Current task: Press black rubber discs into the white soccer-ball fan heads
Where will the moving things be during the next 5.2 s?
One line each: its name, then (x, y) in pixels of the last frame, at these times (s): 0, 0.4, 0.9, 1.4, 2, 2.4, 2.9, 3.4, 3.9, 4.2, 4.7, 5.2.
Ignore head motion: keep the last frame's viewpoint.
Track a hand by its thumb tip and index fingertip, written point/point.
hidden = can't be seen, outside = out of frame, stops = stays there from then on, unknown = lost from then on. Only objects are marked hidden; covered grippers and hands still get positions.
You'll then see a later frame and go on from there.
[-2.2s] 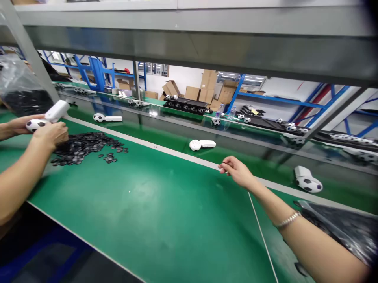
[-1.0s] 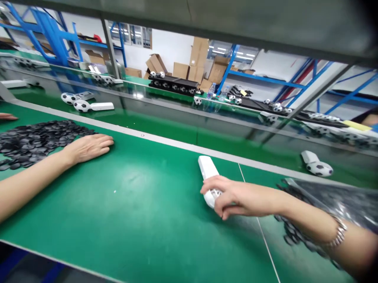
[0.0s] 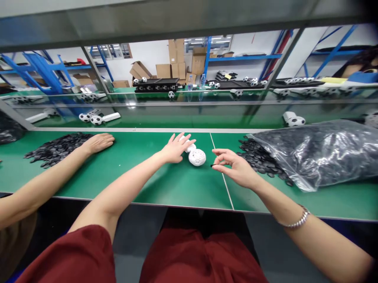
white soccer-ball handheld fan: (193, 153) (200, 167) (201, 172) (202, 171) (203, 172) (204, 171) (199, 169) stops
black rubber disc: (212, 165) (217, 173) (211, 177) (210, 177) (210, 177) (209, 178) (206, 177) (204, 182) stops
black rubber disc: hidden hidden hidden hidden hidden hidden hidden (226, 180) (217, 181) (217, 183) (216, 181) (214, 184)
left hand: (179, 156)/(194, 142) (202, 177)/(192, 167) (203, 184)/(193, 173) (201, 182)/(194, 174) (201, 183)/(194, 175) (201, 180)/(199, 168) (188, 173)/(200, 166) (187, 175)/(201, 168) (189, 175)/(201, 168) (191, 174)/(201, 168) (216, 187)/(212, 165) (214, 188)/(212, 166)
right hand: (213, 167)/(215, 168) (219, 173)/(221, 175) (211, 179)/(217, 179) (211, 179)/(211, 164) (213, 176)/(212, 165) (240, 168)/(238, 168) (233, 172)/(231, 173) (230, 180)/(221, 180) (218, 184)/(214, 179) (217, 185)/(210, 167) (217, 182)/(214, 171) (217, 186)/(214, 184)

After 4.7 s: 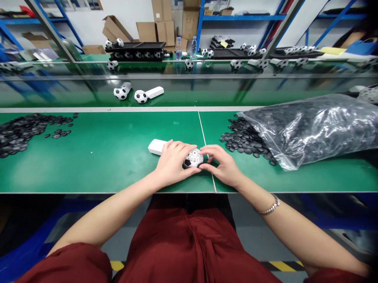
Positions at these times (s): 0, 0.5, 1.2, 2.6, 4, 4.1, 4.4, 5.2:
black rubber disc: (200, 165) (198, 169) (200, 169) (198, 168) (188, 171) stops
black rubber disc: hidden hidden hidden hidden (215, 147) (208, 157) (201, 169) (200, 169)
left hand: (200, 171)/(197, 149) (198, 172)/(197, 150) (200, 176)/(198, 151) (199, 171)/(200, 150) (193, 175)/(200, 157) (194, 174)/(201, 157) (197, 175)/(201, 157) (199, 174)/(201, 158)
right hand: (201, 166)/(198, 155) (201, 171)/(198, 169) (205, 168)/(200, 169) (198, 167)/(196, 150) (216, 148)/(213, 147) (211, 156)/(210, 156) (203, 168)/(203, 168) (201, 169)/(203, 169)

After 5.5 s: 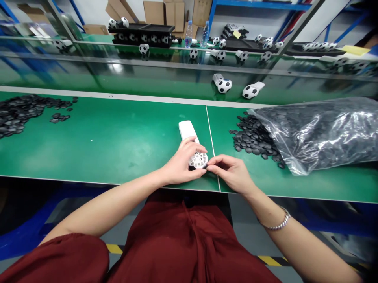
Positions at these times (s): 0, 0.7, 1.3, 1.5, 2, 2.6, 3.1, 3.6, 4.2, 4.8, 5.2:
left hand: (204, 171)/(207, 155) (206, 170)/(208, 155) (206, 169)/(209, 156) (206, 169)/(209, 156) (203, 170)/(209, 156) (202, 170)/(208, 155) (199, 169)/(207, 155) (199, 170)/(207, 155) (199, 171)/(208, 157) (204, 173)/(205, 169) (206, 174)/(205, 159)
right hand: (206, 167)/(207, 166) (206, 164)/(209, 163) (206, 165)/(210, 160) (206, 166)/(211, 160) (206, 167)/(211, 159) (204, 167)/(210, 158) (204, 164)/(207, 163) (213, 171)/(209, 174) (210, 174)/(210, 178) (210, 171)/(207, 173) (208, 166)/(206, 166)

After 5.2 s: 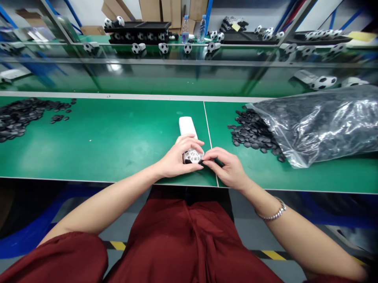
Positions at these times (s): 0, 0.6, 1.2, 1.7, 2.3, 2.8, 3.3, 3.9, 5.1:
white soccer-ball handheld fan: (191, 145) (191, 145) (191, 144) (191, 142) (191, 144) (191, 144) (191, 144) (192, 144) (201, 148)
black rubber disc: (201, 162) (201, 160) (200, 160) (200, 158) (207, 162) (203, 163) (199, 163) (198, 160) (184, 158)
left hand: (204, 170)/(202, 155) (200, 165)/(201, 154) (200, 165)/(201, 155) (196, 162)/(202, 146) (192, 165)/(201, 149) (192, 166)/(202, 150) (193, 166)/(201, 150) (195, 165)/(202, 150) (191, 164)/(200, 145)
right hand: (206, 162)/(203, 162) (201, 160)/(205, 160) (202, 160)/(205, 158) (202, 160)/(201, 158) (211, 166)/(209, 169) (208, 167)/(202, 165) (201, 163)/(200, 163) (198, 161)/(203, 155) (213, 150)/(212, 150)

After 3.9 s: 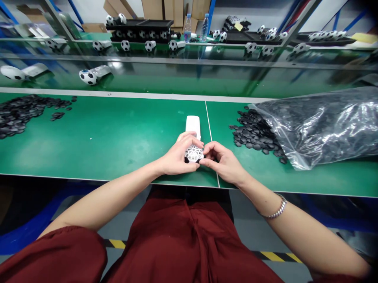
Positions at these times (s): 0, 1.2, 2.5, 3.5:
white soccer-ball handheld fan: (194, 144) (204, 148) (207, 146) (216, 85)
black rubber disc: (199, 160) (185, 157) hidden hidden
left hand: (196, 165)/(204, 150) (192, 164)/(202, 145) (200, 157)/(196, 138) (195, 148)/(189, 135)
right hand: (199, 161)/(204, 155) (214, 150)/(214, 150) (207, 155)/(204, 138) (211, 84)/(215, 82)

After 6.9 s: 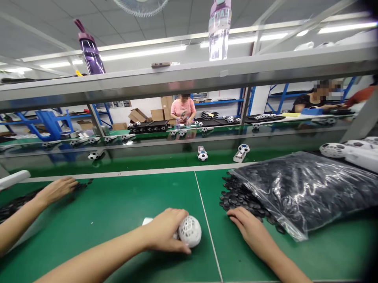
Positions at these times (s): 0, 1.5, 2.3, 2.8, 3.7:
white soccer-ball handheld fan: (178, 230) (173, 221) (140, 202) (135, 206) (175, 209)
black rubber disc: hidden (200, 233) hidden hidden (195, 219)
left hand: (189, 257)/(190, 221) (203, 239)/(200, 212) (171, 196)/(179, 195) (165, 198)/(180, 208) (193, 226)/(190, 205)
right hand: (232, 217)/(227, 216) (199, 235)/(202, 212) (227, 209)/(230, 200) (229, 210)/(229, 205) (228, 210)/(223, 205)

